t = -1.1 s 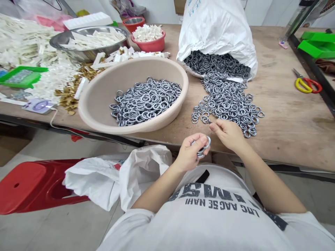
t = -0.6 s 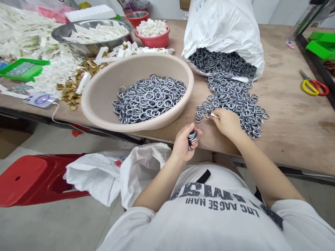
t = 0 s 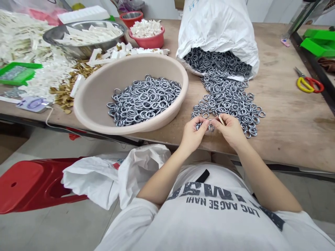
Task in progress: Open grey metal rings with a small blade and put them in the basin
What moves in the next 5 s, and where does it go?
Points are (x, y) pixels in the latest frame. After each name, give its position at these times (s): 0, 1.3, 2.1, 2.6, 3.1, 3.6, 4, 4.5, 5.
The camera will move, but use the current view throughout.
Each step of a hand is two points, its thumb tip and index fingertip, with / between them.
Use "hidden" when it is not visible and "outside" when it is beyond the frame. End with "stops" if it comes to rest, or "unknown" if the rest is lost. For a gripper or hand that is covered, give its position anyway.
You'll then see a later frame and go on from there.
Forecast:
small blade with pale handle: (221, 120) (220, 122) (222, 134) (224, 127) (220, 131) (212, 142) (213, 143) (212, 137) (186, 109)
bunch of grey metal rings: (199, 126) (208, 143) (204, 144) (200, 141) (206, 145) (204, 148) (204, 149) (205, 152) (175, 121)
left hand: (209, 121)/(208, 125) (215, 131)/(213, 137) (210, 135)/(209, 140) (204, 128)/(207, 134) (210, 134)/(209, 145) (209, 135)/(207, 144) (209, 136)/(208, 146) (213, 146)/(210, 157) (170, 106)/(177, 112)
right hand: (211, 121)/(213, 123) (216, 127)/(215, 127) (215, 136)/(215, 127) (214, 128)/(217, 136) (212, 132)/(215, 138) (209, 146)/(215, 152) (209, 148)/(214, 155) (211, 138)/(220, 148) (171, 110)/(171, 102)

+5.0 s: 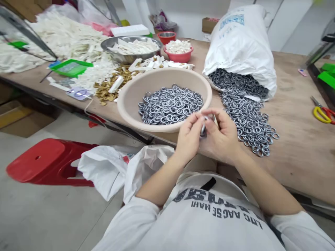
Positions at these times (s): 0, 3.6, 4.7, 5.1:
small blade with pale handle: (215, 121) hidden (249, 131) (241, 145)
left hand: (203, 116)/(205, 121) (243, 97)/(231, 92) (238, 133)/(231, 137) (234, 139)/(233, 137)
right hand: (204, 120)/(202, 113) (256, 98)/(251, 101) (245, 130)/(240, 128) (237, 146)/(237, 142)

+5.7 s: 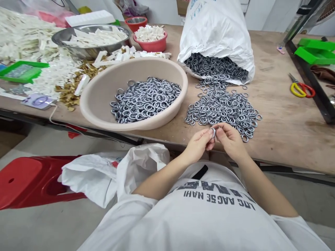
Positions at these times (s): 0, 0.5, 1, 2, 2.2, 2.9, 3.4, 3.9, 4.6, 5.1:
small blade with pale handle: (219, 135) (214, 139) (221, 137) (214, 143) (216, 141) (223, 133) (218, 140) (213, 143) (213, 136) (214, 131)
bunch of grey metal rings: (213, 133) (212, 134) (201, 136) (211, 140) (213, 149) (216, 140) (208, 147) (207, 146) (205, 157) (196, 142)
left hand: (214, 130)/(212, 141) (213, 131)/(209, 141) (204, 134)/(206, 130) (212, 135)/(211, 144) (213, 141)/(210, 153) (216, 136)/(213, 143) (212, 136)/(211, 145) (209, 135)/(206, 148) (208, 147)/(202, 159) (198, 129)/(201, 133)
right hand: (218, 131)/(213, 131) (211, 144)/(217, 147) (219, 138)/(222, 138) (210, 145)/(219, 152) (221, 132)/(223, 138) (217, 134)/(219, 139) (210, 143)/(213, 135) (211, 145)/(214, 151) (212, 124)/(215, 130) (205, 131)/(208, 134)

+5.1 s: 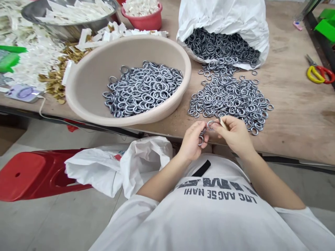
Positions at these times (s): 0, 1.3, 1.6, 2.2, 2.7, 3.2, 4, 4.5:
small blade with pale handle: (222, 123) (211, 137) (226, 115) (224, 127) (216, 136) (214, 131) (226, 127) (220, 135)
bunch of grey metal rings: (202, 136) (207, 136) (201, 139) (211, 138) (212, 140) (207, 144) (214, 140) (213, 140)
left hand: (205, 122)/(208, 126) (209, 126)/(208, 136) (203, 130)/(199, 141) (214, 126)/(215, 136) (215, 126)/(213, 137) (216, 133)/(213, 144) (216, 126)/(216, 135) (216, 127)/(213, 140)
right hand: (213, 124)/(216, 127) (207, 140)/(217, 148) (218, 116)/(226, 116) (214, 127)/(218, 133) (213, 140)/(223, 145) (216, 130)/(224, 140) (218, 130)/(217, 135) (221, 137)/(222, 143)

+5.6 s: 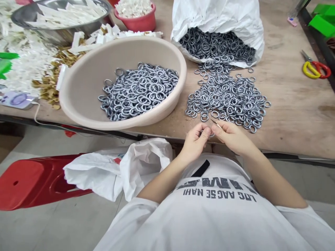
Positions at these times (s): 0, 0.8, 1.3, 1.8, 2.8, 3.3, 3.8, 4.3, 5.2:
small blade with pale handle: (217, 124) (210, 136) (210, 136) (209, 130) (222, 135) (224, 131) (218, 129) (221, 114) (225, 125)
bunch of grey metal rings: (202, 133) (206, 139) (206, 140) (199, 144) (207, 141) (210, 142) (210, 146) (196, 134) (211, 138)
left hand: (211, 127)/(211, 133) (208, 124)/(207, 134) (207, 124)/(207, 135) (201, 129)/(202, 139) (212, 128)/(211, 135) (212, 127)/(212, 140) (215, 134)/(213, 148) (198, 123)/(201, 127) (213, 130)/(212, 141)
right hand: (212, 126)/(212, 135) (207, 139)/(215, 142) (204, 140)/(215, 145) (199, 134)/(204, 129) (213, 139)/(211, 128) (216, 135)/(217, 136) (217, 131)/(227, 140) (216, 116)/(217, 118) (217, 124)/(216, 128)

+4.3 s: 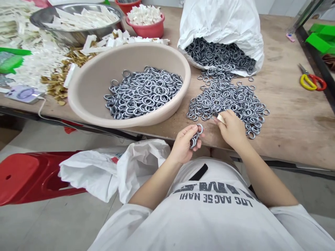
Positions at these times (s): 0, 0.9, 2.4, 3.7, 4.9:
small blade with pale handle: (220, 119) (225, 129) (222, 129) (217, 138) (220, 127)
bunch of grey metal rings: (196, 137) (211, 141) (204, 135) (205, 147) (201, 132)
left hand: (198, 125)/(201, 130) (213, 133)/(211, 144) (204, 120)/(209, 127) (215, 132)/(213, 139) (214, 135)/(209, 133)
right hand: (216, 120)/(217, 122) (216, 128)/(215, 132) (214, 131)/(214, 129) (215, 141)/(224, 146) (212, 125)/(211, 125)

